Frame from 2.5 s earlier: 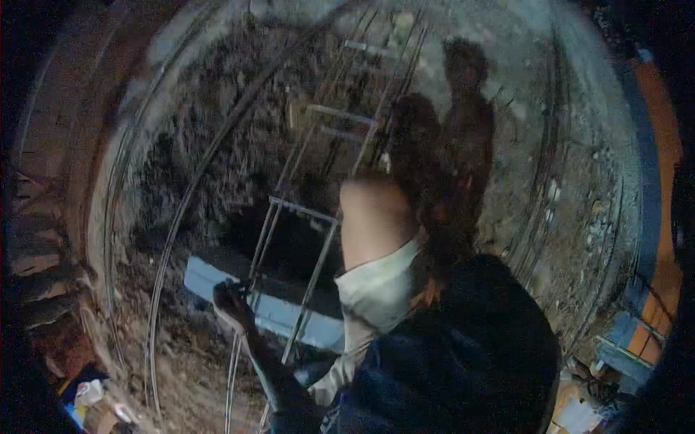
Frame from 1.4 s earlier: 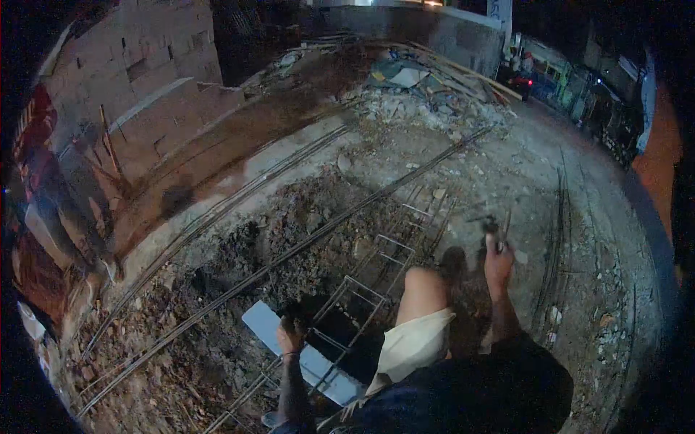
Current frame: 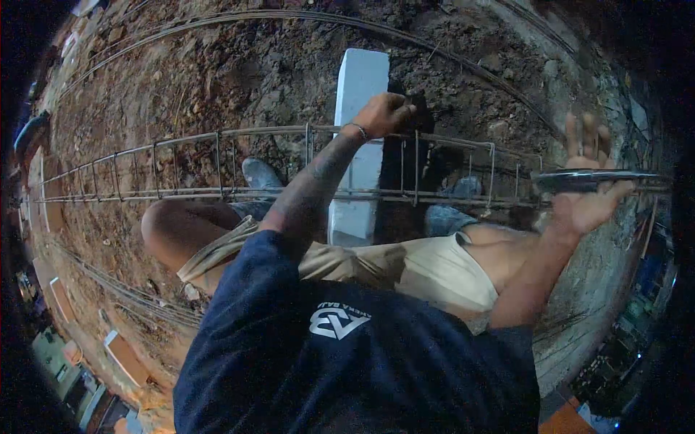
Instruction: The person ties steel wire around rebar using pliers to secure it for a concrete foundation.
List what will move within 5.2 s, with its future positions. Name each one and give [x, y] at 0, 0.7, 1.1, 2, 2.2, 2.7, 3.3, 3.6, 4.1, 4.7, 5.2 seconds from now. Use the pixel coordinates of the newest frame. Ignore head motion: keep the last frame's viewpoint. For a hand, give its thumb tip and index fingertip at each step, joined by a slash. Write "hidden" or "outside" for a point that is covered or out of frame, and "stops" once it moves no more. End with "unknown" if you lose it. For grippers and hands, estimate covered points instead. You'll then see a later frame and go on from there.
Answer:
long-handled steel pliers: [592, 179] [472, 121] [453, 104] [438, 66] [445, 65] [450, 46] [437, 33] [434, 34] [426, 52] [431, 60] [425, 72]
small coil of tie wire: [406, 111] [404, 98] [402, 103] [428, 89] [434, 90] [403, 66] hidden hidden hidden hidden hidden
left hand: [415, 110]/[405, 107] [410, 105]/[407, 103] [409, 103]/[407, 104] [452, 95]/[441, 95] [451, 99]/[447, 99] [444, 97]/[441, 92] [429, 77]/[432, 79] [461, 87]/[458, 78] [491, 94]/[479, 65] [451, 81]/[432, 86] [429, 96]/[430, 93]
right hand: [637, 187]/[612, 145] [495, 135]/[506, 141] [494, 98]/[490, 95] [443, 54]/[445, 54] [447, 49]/[440, 33] [454, 1]/[454, 22] [485, 51]/[523, 73] [427, 12]/[467, 27] [417, 16]/[419, 31] [431, 18]/[441, 31] [423, 44]/[419, 48]

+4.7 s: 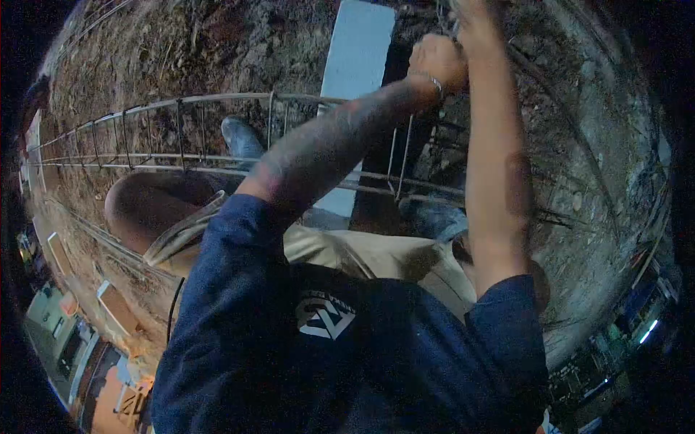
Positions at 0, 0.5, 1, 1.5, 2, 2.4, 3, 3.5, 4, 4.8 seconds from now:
long-handled steel pliers: [448, 24] [443, 37] [447, 14] [430, 10] [391, 17] [418, 2] [423, 16] [439, 2] [451, 23] [419, 16]
left hand: [471, 55]/[445, 57] [442, 67]/[445, 64] [458, 55]/[440, 56] [449, 52]/[441, 47] [431, 39]/[425, 43] [447, 35]/[433, 40] [452, 44]/[440, 39] [444, 57]/[435, 59] [463, 56]/[451, 46] [440, 17]/[456, 39]
right hand: outside [444, 5]/[439, 8] outside unknown

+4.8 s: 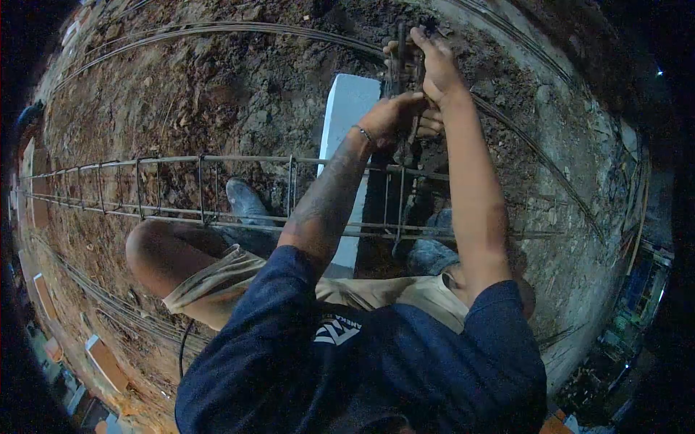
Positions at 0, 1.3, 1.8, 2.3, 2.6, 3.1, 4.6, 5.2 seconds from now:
long-handled steel pliers: [408, 92] [440, 181] [409, 174] [477, 223] [451, 207] [420, 217] stops
small coil of tie wire: [404, 122] [363, 184] [272, 155] [294, 153] [301, 151] [315, 168] [310, 198] [306, 183]
left hand: [423, 91]/[434, 107] [386, 155]/[394, 140] [245, 122]/[268, 115] [281, 127]/[297, 131] [290, 130]/[304, 132] [304, 144]/[324, 148] [294, 147]/[282, 145] [282, 167]/[283, 152]
right hand: [417, 30]/[402, 41] [496, 71]/[459, 77] [534, 133]/[513, 120] [492, 149]/[488, 158] [407, 162]/[414, 166] [348, 208]/[340, 180] [306, 193]/[303, 190] [303, 189]/[306, 185]

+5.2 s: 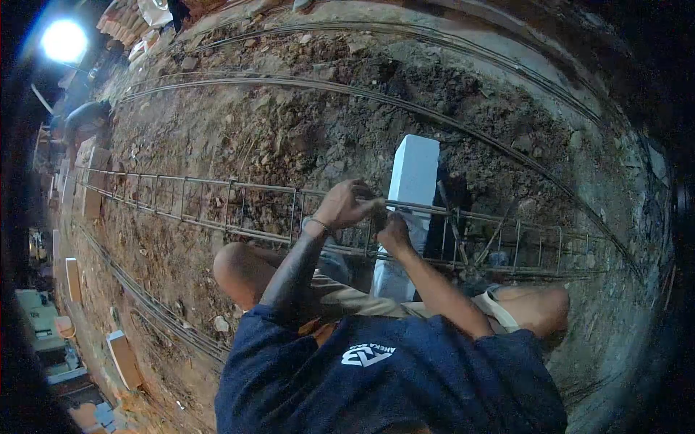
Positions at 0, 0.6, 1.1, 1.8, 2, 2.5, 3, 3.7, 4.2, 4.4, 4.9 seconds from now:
small coil of tie wire: [381, 220] [376, 213] [375, 213] [383, 223] [381, 219] [381, 208] [375, 203] [386, 214] [381, 205] [378, 192] [378, 157]
left hand: [371, 201]/[371, 191] [363, 200]/[360, 194] [366, 197]/[365, 189] [367, 195]/[358, 192] [365, 193]/[355, 187] [368, 195]/[357, 190] [373, 192]/[366, 191] [368, 193]/[366, 187] stops
right hand: [378, 225]/[380, 222] [375, 215]/[380, 215] [373, 224]/[380, 214] [384, 221]/[385, 219] [386, 216]/[385, 208] [378, 202]/[391, 192] [380, 202]/[385, 198] [382, 217]/[389, 208] [380, 205]/[382, 208] [387, 201]/[390, 198] [386, 174]/[386, 174]

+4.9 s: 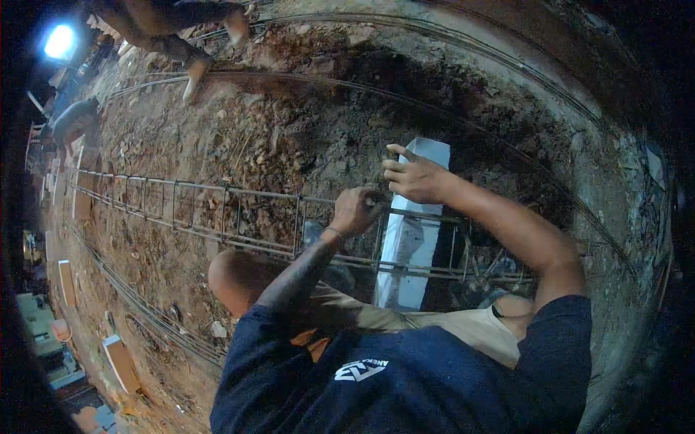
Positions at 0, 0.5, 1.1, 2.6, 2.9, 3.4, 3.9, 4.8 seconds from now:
long-handled steel pliers: [483, 258] [483, 258] [483, 258] [500, 251] [436, 170] [387, 158] [381, 158] [388, 156]
small coil of tie wire: [391, 165] [368, 162] [385, 198] [365, 192] [366, 184] [367, 183] [377, 181] [372, 180]
left hand: [380, 210]/[377, 193] [377, 200]/[375, 182] [378, 192]/[372, 192] [377, 199]/[377, 189] [383, 185]/[376, 181] [382, 182]/[377, 179] [390, 200]/[376, 175] [389, 192]/[372, 187]
right hand: [400, 184]/[400, 184] [385, 163]/[369, 160] [380, 202]/[390, 188] [519, 224]/[510, 247] [464, 150]/[452, 166] [401, 142]/[400, 155] [387, 148]/[383, 160] [385, 140]/[386, 136]

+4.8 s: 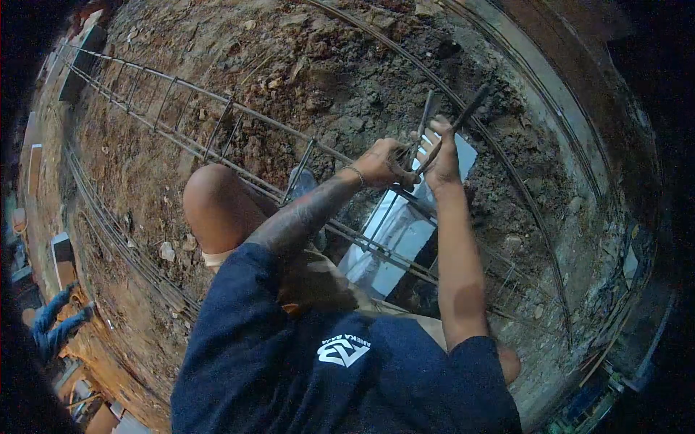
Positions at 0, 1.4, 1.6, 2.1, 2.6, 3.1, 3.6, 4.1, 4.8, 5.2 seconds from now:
long-handled steel pliers: [437, 141] [454, 126] [446, 122] [447, 125] [448, 124] [416, 137] [441, 129] [442, 127] [427, 113] [438, 114]
small coil of tie wire: [402, 156] [422, 172] [432, 166] [430, 161] hidden hidden hidden hidden hidden hidden
left hand: [415, 176]/[397, 163] [449, 157]/[449, 155] [454, 159]/[441, 158] [460, 153]/[450, 151] [455, 140]/[439, 140] [433, 136]/[417, 139] [450, 140]/[434, 142] [455, 135]/[445, 140] [445, 121]/[428, 125] [450, 127]/[446, 135]
right hand: [438, 123]/[434, 118] [455, 89]/[449, 109] [449, 79]/[453, 92] [470, 65]/[469, 87] [465, 63]/[463, 79] [425, 84]/[423, 96] [479, 66]/[460, 81] [475, 67]/[470, 88] [428, 42]/[435, 63] [459, 48]/[450, 68]

